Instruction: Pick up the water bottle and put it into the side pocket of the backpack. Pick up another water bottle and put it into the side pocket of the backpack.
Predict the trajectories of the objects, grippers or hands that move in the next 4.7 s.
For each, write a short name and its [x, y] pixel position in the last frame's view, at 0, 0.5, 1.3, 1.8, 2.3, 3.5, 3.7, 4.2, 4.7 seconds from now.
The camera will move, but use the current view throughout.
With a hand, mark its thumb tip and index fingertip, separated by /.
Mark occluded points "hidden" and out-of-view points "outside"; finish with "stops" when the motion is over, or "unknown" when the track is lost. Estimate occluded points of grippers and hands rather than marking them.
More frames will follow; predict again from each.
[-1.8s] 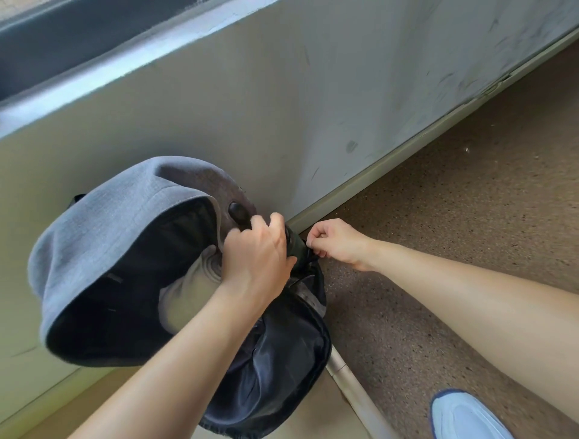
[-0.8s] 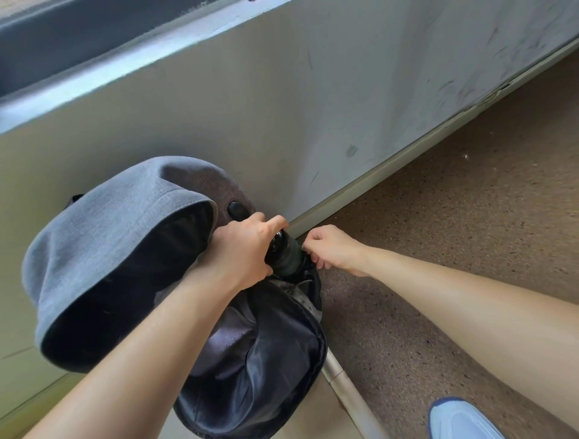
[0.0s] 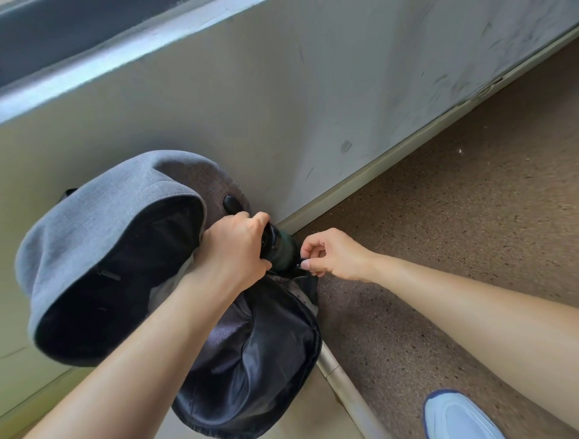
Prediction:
green water bottle with black cap: [280, 249] [281, 256] [292, 265] [286, 262] [286, 262] [271, 256] stops
gray and black backpack: [176, 290] [173, 296] [177, 304] [177, 301] [195, 298] [126, 278] [127, 306] outside [155, 351]
left hand: [270, 256]/[263, 215] [268, 266]/[266, 223] [255, 285]/[265, 257] [283, 277]/[270, 242] [279, 261]/[284, 235] [44, 283]/[55, 243] [36, 293]/[47, 250] outside outside
right hand: [306, 264]/[307, 261] [293, 237]/[294, 238] [311, 255]/[315, 266] [304, 254]/[311, 264] [299, 243]/[304, 258] outside outside outside [76, 401]/[113, 368]

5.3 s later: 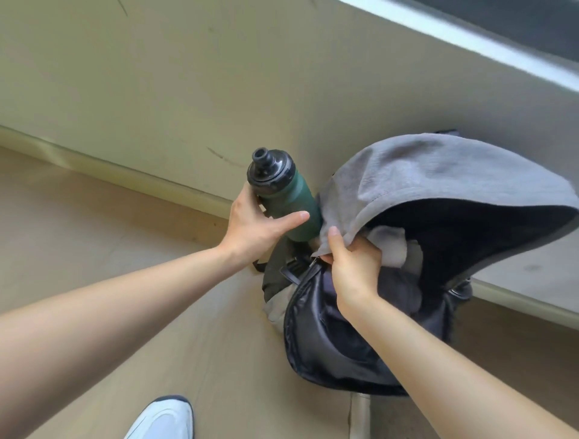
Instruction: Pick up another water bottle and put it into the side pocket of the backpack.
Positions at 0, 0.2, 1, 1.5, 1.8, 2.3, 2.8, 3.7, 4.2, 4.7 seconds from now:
green water bottle with black cap: [286, 197] [281, 190] [284, 198] [311, 187] [341, 187] [353, 177] [345, 189] [319, 203] [319, 212] [326, 213]
gray and black backpack: [394, 267] [396, 266] [407, 265] [401, 264] stops
left hand: [307, 213]/[280, 176] [302, 207]/[276, 169] [304, 213]/[280, 171] [333, 198]/[313, 162] [287, 205]/[298, 198] [290, 246]/[296, 241] [288, 250]/[298, 248] [283, 252]/[285, 239] [280, 243]/[279, 245] [282, 240]/[283, 241]
right hand: [333, 228]/[327, 235] [321, 231]/[315, 244] [353, 226]/[347, 245] [302, 230]/[326, 178] [313, 218]/[344, 185] [321, 202]/[364, 163] [317, 213]/[360, 166] [302, 203]/[333, 179] [303, 215]/[341, 163] [308, 204]/[356, 173]

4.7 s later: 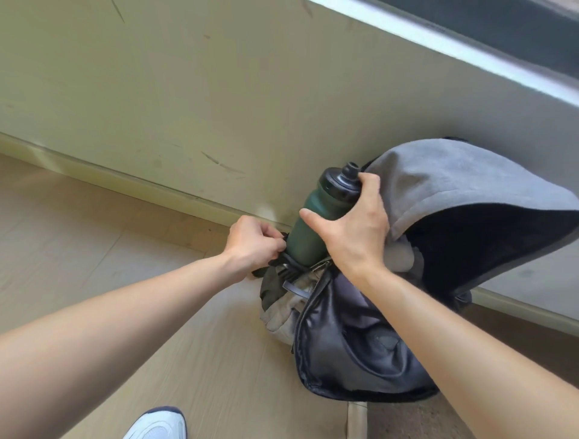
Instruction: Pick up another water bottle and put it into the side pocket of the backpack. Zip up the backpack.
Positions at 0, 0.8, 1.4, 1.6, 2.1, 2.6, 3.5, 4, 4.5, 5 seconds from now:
green water bottle with black cap: [322, 218] [314, 231] [317, 233] [318, 236] [314, 233] [315, 237] [301, 251] [314, 257] stops
gray and black backpack: [396, 270] [398, 271] [398, 270] [397, 270] [395, 268] [401, 273] [403, 274] [403, 283] [397, 287] [432, 296]
left hand: [278, 246]/[279, 246] [288, 272]/[284, 277] [279, 252]/[272, 259] [284, 253]/[275, 260] [278, 251]/[273, 261] [334, 251]/[325, 210] [314, 261]/[306, 226] [279, 269]/[277, 246] [325, 372]/[322, 353] [351, 291]/[348, 291]
right hand: [304, 209]/[351, 179] [296, 209]/[341, 192] [312, 206]/[352, 207] [313, 219]/[353, 217] [343, 237]/[357, 252] [359, 217]/[354, 222] [345, 216]/[341, 223] [368, 293]/[360, 284] [435, 355]/[435, 350] [494, 359]/[488, 339]

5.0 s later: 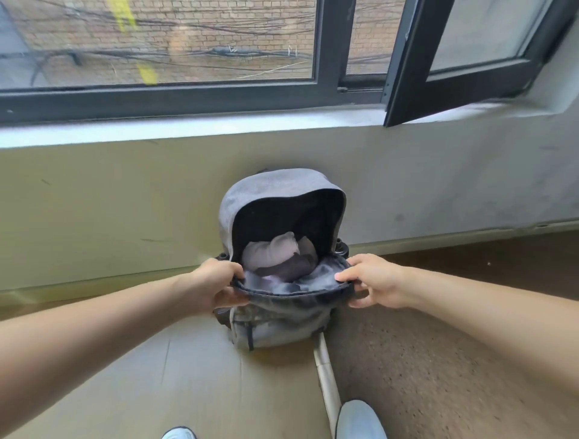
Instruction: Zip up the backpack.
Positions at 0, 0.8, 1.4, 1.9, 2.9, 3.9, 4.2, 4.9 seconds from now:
gray and black backpack: [283, 260] [276, 255] [280, 255] [279, 255] [272, 256] [271, 258] [270, 259] [276, 259]
left hand: [240, 278]/[242, 280] [209, 246]/[215, 244] [233, 278]/[228, 278] [237, 282]/[224, 288] [239, 183]/[217, 204] [220, 212]/[211, 225] [201, 214]/[192, 222] [300, 187]/[292, 188]
right hand: [334, 278]/[336, 269] [288, 213]/[299, 214] [321, 243]/[330, 240] [324, 248]/[323, 243] [243, 221]/[249, 203] [260, 185]/[274, 205] [321, 172]/[322, 194] [346, 184]/[339, 206]

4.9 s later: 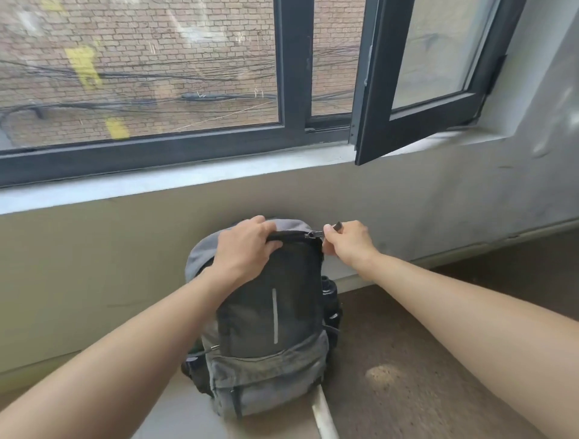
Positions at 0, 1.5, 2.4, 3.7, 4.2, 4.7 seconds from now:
left hand: [280, 236]/[271, 236] [300, 229]/[293, 230] [286, 255]/[290, 234] [280, 247]/[285, 236] [283, 246]/[286, 234] [281, 242]/[283, 230]
right hand: [327, 227]/[323, 250] [338, 294]/[340, 318] [323, 339]/[326, 335] [328, 263]/[340, 271] [333, 291]/[339, 311] [322, 233]/[330, 244]

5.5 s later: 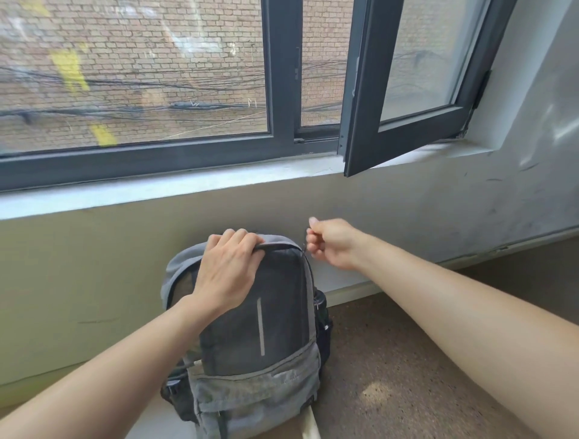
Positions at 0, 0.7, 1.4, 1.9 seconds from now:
gray and black backpack: [247, 337] [243, 332] [241, 334] [234, 339]
left hand: [257, 248]/[256, 248] [178, 358]/[172, 377] [200, 351]/[195, 368] [185, 271]/[188, 288]
right hand: [312, 223]/[311, 233] [203, 288]/[192, 255] [193, 285]/[215, 264] [199, 291]/[207, 264]

